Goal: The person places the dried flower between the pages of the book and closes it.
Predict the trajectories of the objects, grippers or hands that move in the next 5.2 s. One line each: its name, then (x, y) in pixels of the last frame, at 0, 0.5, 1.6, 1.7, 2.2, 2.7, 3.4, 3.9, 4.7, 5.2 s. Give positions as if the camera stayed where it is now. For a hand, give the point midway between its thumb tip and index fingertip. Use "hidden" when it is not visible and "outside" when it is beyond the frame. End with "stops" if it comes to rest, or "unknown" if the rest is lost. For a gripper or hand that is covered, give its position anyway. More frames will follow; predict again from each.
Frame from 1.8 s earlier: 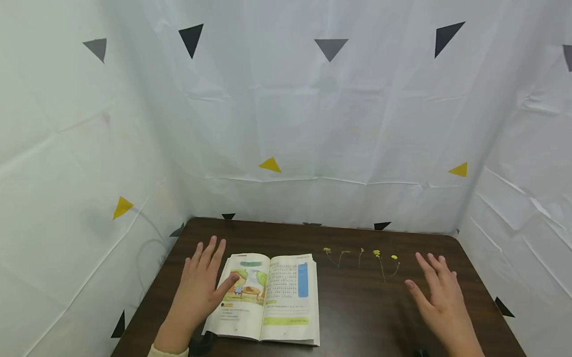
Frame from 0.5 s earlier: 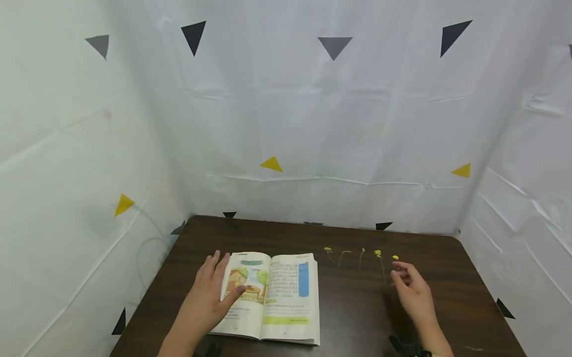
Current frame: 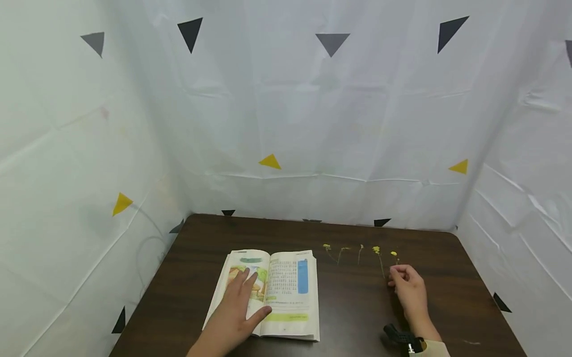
long-stemmed yellow dried flower: (380, 258) (380, 258) (381, 257) (381, 257) (378, 256) (381, 257) (385, 257) (386, 258) (366, 256) (347, 251)
left hand: (266, 283) (273, 292) (279, 300) (280, 299) unknown
right hand: (388, 263) (385, 267) (382, 266) (383, 267) (381, 271) (381, 268) (384, 270) (384, 271) (364, 268) (346, 264)

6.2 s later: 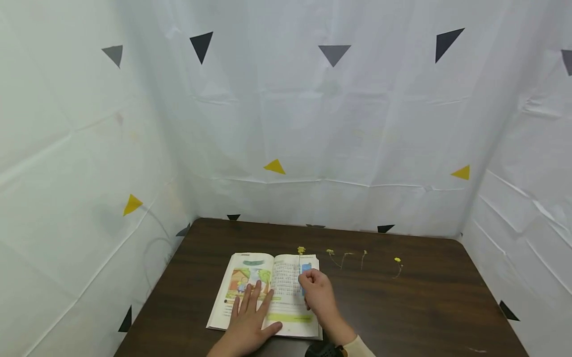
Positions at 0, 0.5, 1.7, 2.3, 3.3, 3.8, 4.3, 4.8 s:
long-stemmed yellow dried flower: (300, 259) (283, 267) (273, 277) stops
right hand: (301, 275) (284, 281) (283, 283) (278, 289) (291, 305) (308, 314) (308, 305) (310, 301)

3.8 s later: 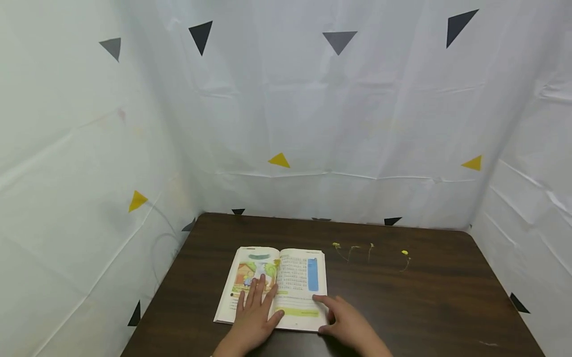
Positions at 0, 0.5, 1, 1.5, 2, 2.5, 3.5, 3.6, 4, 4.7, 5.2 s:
right hand: (315, 309) (314, 299) (317, 295) (312, 298) (295, 308) (287, 310) (285, 314) stops

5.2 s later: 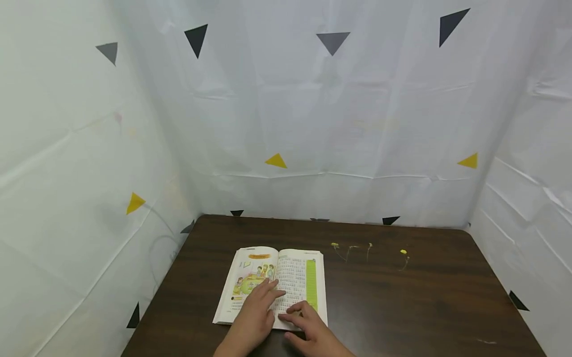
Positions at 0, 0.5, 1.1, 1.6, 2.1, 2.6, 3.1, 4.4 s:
left hand: (279, 296) (290, 302) (294, 304) stops
right hand: (284, 317) (286, 316) (289, 314) (304, 297) (329, 276) (340, 258) stops

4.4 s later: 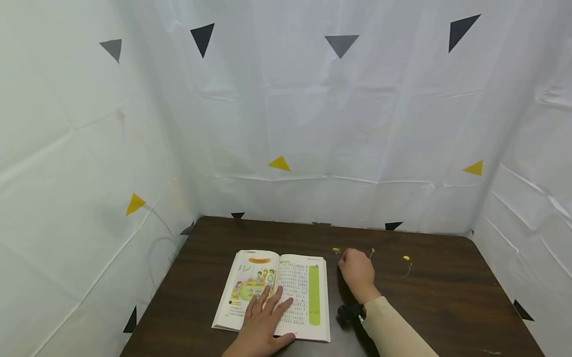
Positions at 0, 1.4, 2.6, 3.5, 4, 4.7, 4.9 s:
short yellow dried flower: (338, 254) (324, 258) (292, 278) (295, 282) (292, 282) (287, 284) (284, 284)
right hand: (342, 258) (328, 264) (298, 285) (292, 287) (290, 280) (288, 287) (287, 287)

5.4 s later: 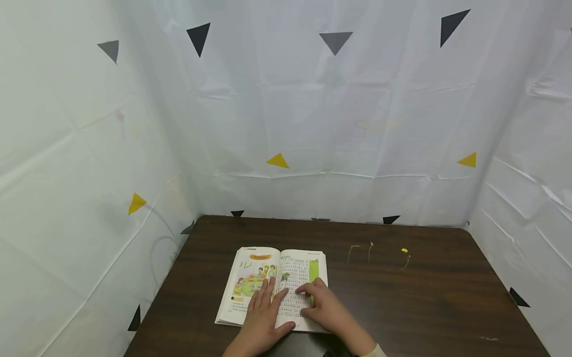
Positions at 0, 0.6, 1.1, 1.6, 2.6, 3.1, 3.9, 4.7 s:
left hand: (293, 300) (294, 300) (293, 300) (293, 299) (290, 298) (275, 296) (262, 297) (296, 288)
right hand: (300, 296) (319, 306) (320, 296) (310, 296) (297, 313) (297, 306) (297, 313) (299, 314)

